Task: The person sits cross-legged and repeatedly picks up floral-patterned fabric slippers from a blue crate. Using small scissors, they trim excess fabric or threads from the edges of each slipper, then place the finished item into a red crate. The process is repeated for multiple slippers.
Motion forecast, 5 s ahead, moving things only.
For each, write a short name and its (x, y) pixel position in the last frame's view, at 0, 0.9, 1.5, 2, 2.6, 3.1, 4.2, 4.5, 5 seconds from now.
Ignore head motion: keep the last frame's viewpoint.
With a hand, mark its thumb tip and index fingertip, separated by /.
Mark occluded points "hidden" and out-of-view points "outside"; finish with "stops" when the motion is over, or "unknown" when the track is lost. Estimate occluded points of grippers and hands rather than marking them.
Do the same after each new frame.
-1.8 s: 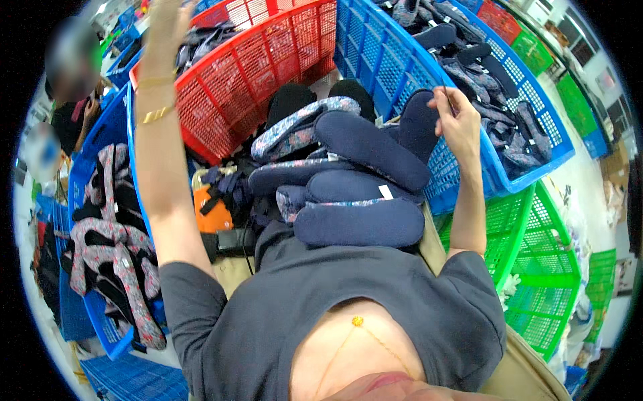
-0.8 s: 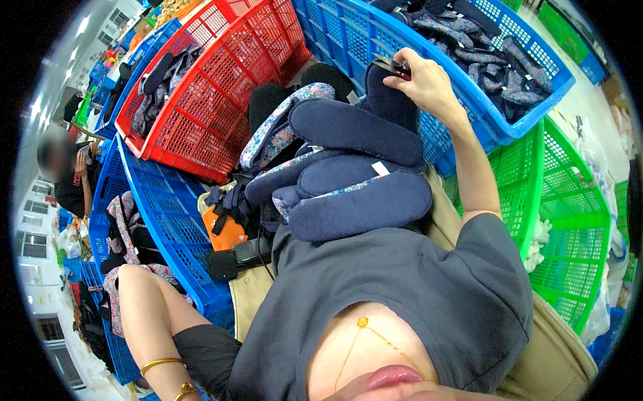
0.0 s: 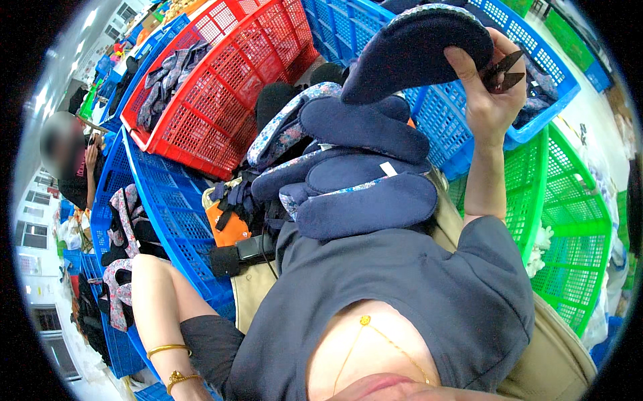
small black thread scissors: (501, 74) (457, 42) (396, 42) (330, 16) (329, 56) (378, 45) (341, 56) (329, 60) (327, 57)
floral slipper with navy sole: (417, 52) (369, 66) (330, 108) (281, 95) (281, 102) (308, 103) (287, 109) stops
left hand: outside outside (302, 162)/(303, 146) (282, 150)/(283, 133) (285, 155)/(281, 139) (294, 149)/(293, 133) (270, 154)/(277, 140) stops
right hand: (449, 55)/(474, 31) (401, 39)/(410, 21) (362, 45)/(374, 52) (313, 17)/(306, 34) (304, 65)/(311, 57) (363, 39)/(366, 41) (352, 27)/(352, 28) (329, 61)/(330, 55) (323, 64)/(330, 57)

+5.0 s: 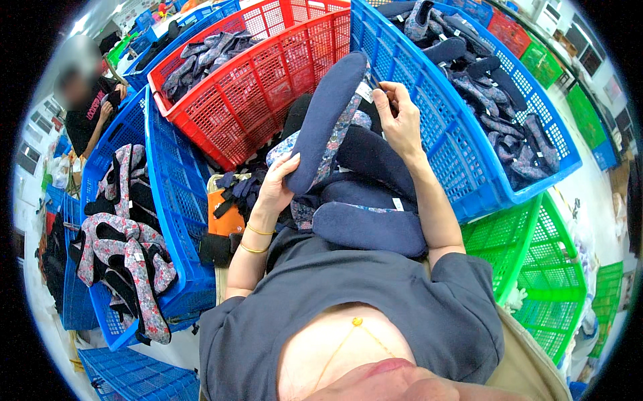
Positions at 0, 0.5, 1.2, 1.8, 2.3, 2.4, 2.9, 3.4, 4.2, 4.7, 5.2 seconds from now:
small black thread scissors: (380, 88) (385, 92) (387, 92) (378, 100) (370, 106) (368, 104) (382, 103) (419, 94) (362, 133) (328, 159) (320, 155)
floral slipper with navy sole: (328, 122) (330, 127) (331, 127) (321, 122) (313, 108) (313, 105) (327, 127) (361, 101) (334, 121) (337, 117) (338, 117)
left hand: (296, 158)/(306, 149) (296, 161)/(311, 151) (296, 162)/(308, 151) (286, 158)/(300, 146) (297, 155)/(296, 144) (299, 156)/(293, 145) (309, 169)/(314, 153) (298, 154)/(286, 140) (304, 155)/(307, 154) (304, 156)/(306, 155) (311, 161)/(310, 156)
right hand: (376, 93)/(381, 88) (376, 96)/(385, 85) (384, 94)/(389, 89) (403, 85)/(404, 87) (365, 109)/(368, 105) (365, 109)/(368, 104) (354, 106)/(361, 100) (392, 90)/(397, 91) (358, 114)/(354, 125) (329, 150)/(328, 173) (322, 146)/(324, 167)

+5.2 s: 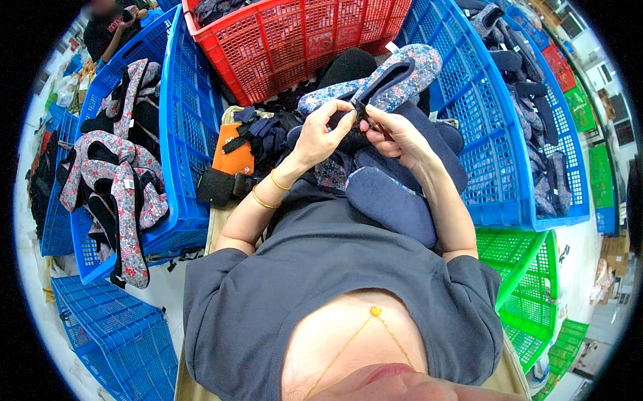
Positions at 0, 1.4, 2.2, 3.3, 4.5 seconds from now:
small black thread scissors: (366, 114) (505, 105) (485, 88) (431, 67) hidden
floral slipper with navy sole: (397, 82) outside hidden hidden hidden
floral slipper with navy sole: (434, 142) (434, 142) (447, 120) (377, 93) (417, 85)
left hand: (353, 118)/(352, 112) outside (397, 147)/(421, 155) (357, 101)/(371, 93) (387, 113)/(388, 96)
right hand: (372, 106)/(366, 128) (477, 90)/(472, 90) (461, 90)/(458, 92) (431, 71)/(425, 70) (437, 72)/(424, 76)

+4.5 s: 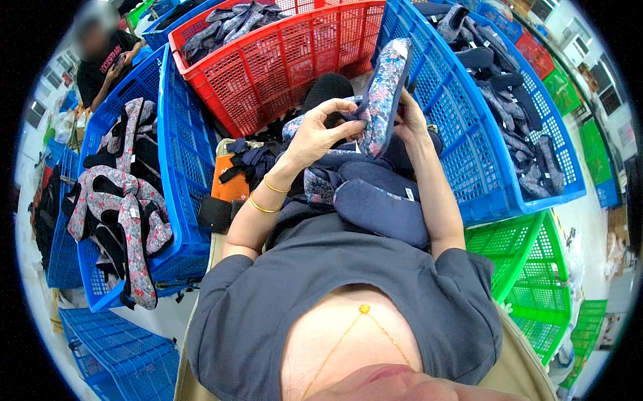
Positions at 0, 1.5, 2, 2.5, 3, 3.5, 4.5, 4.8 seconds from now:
small black thread scissors: hidden (355, 140) (356, 141) (369, 138) (374, 151) (491, 279) (384, 122) (364, 101)
floral slipper with navy sole: (384, 97) (354, 110) (356, 110) (357, 109) (349, 104) hidden hidden hidden
floral slipper with navy sole: (301, 125) (301, 125) (301, 125) (301, 125) (301, 125) (301, 125) (312, 76) (335, 73)
left hand: (359, 127)/(359, 112) (346, 154)/(354, 149) (346, 155)/(355, 151) (347, 159)/(357, 160) (358, 133)/(367, 132) (301, 67)/(301, 63) (302, 96)/(315, 98) (316, 93)/(334, 94)
right hand: (404, 82)/(394, 88) (367, 150)/(366, 134) (367, 149)/(367, 136) (359, 149)/(374, 136) (367, 159)/(373, 142) (458, 351)/(467, 314) (409, 123)/(416, 99) (358, 114)/(367, 91)

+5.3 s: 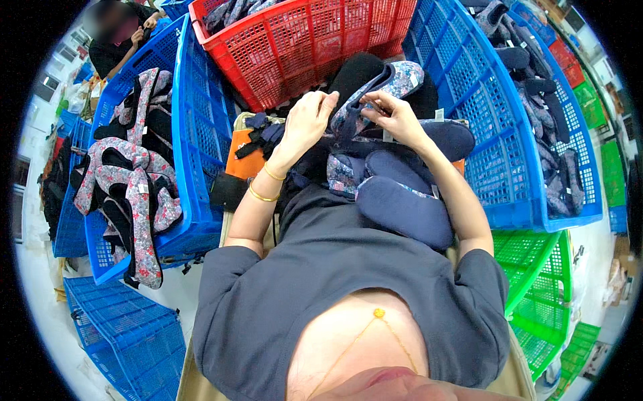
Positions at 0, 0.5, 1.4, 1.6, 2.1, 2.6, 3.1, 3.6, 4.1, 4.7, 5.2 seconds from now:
small black thread scissors: (374, 106) (387, 109) (356, 118) (355, 117) (411, 105) (432, 91) (439, 95) (487, 96) (496, 100) (489, 90) (486, 94)
floral slipper with navy sole: (376, 98) (380, 96) (381, 94) (381, 94) (377, 98) (376, 68) (407, 68) outside hidden hidden hidden
floral slipper with navy sole: (434, 138) (434, 138) (434, 138) (434, 138) (434, 138) (434, 138) (434, 138) (434, 138) (430, 95) (412, 93) (405, 89)
left hand: (336, 98)/(328, 101) (351, 124)/(338, 121) (346, 128)/(348, 129) (347, 127)/(348, 128) (322, 100)/(304, 75) (334, 90)/(353, 90) (368, 111)/(371, 85) outside (359, 104)/(363, 79) (378, 110)/(369, 93) (299, 56)/(295, 55)
right hand: (364, 114)/(363, 100) (376, 118)/(383, 100) (358, 128)/(363, 116) (359, 127)/(364, 116) (394, 98)/(408, 94) (415, 78)/(404, 75) (401, 91)/(408, 95) (476, 90)/(480, 92) (476, 96)/(476, 90) (468, 85)/(466, 87) (464, 89)/(462, 85)

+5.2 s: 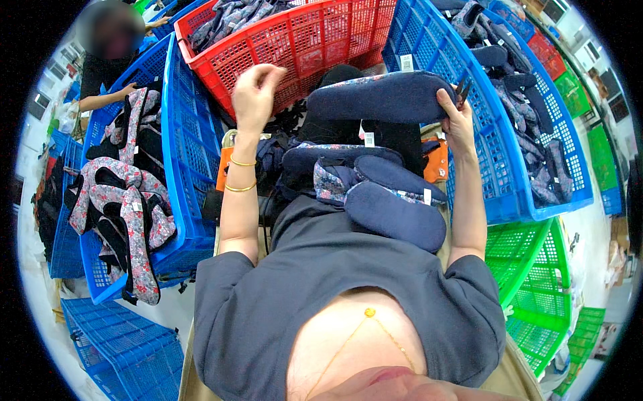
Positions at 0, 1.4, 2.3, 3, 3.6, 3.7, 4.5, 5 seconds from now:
small black thread scissors: (462, 94) (431, 100) (408, 99) (405, 97) (437, 88) (436, 82) (424, 66) hidden
floral slipper with navy sole: (382, 97) (367, 99) (358, 78) (364, 86) (306, 70) (314, 73) (369, 80) (360, 98)
left hand: (281, 73)/(277, 72) (312, 82)/(308, 85) (333, 115)/(325, 81) (334, 119)/(330, 81) (283, 78)/(331, 94) (275, 80)/(337, 97) (342, 122)/(327, 112) (323, 114)/(325, 115)
right hand: (441, 91)/(439, 88) (413, 93)/(412, 99) (396, 101)/(411, 85) (398, 104)/(406, 94) (414, 85)/(413, 82) (412, 77)/(404, 74) (399, 59)/(402, 68) (389, 86)/(390, 93)

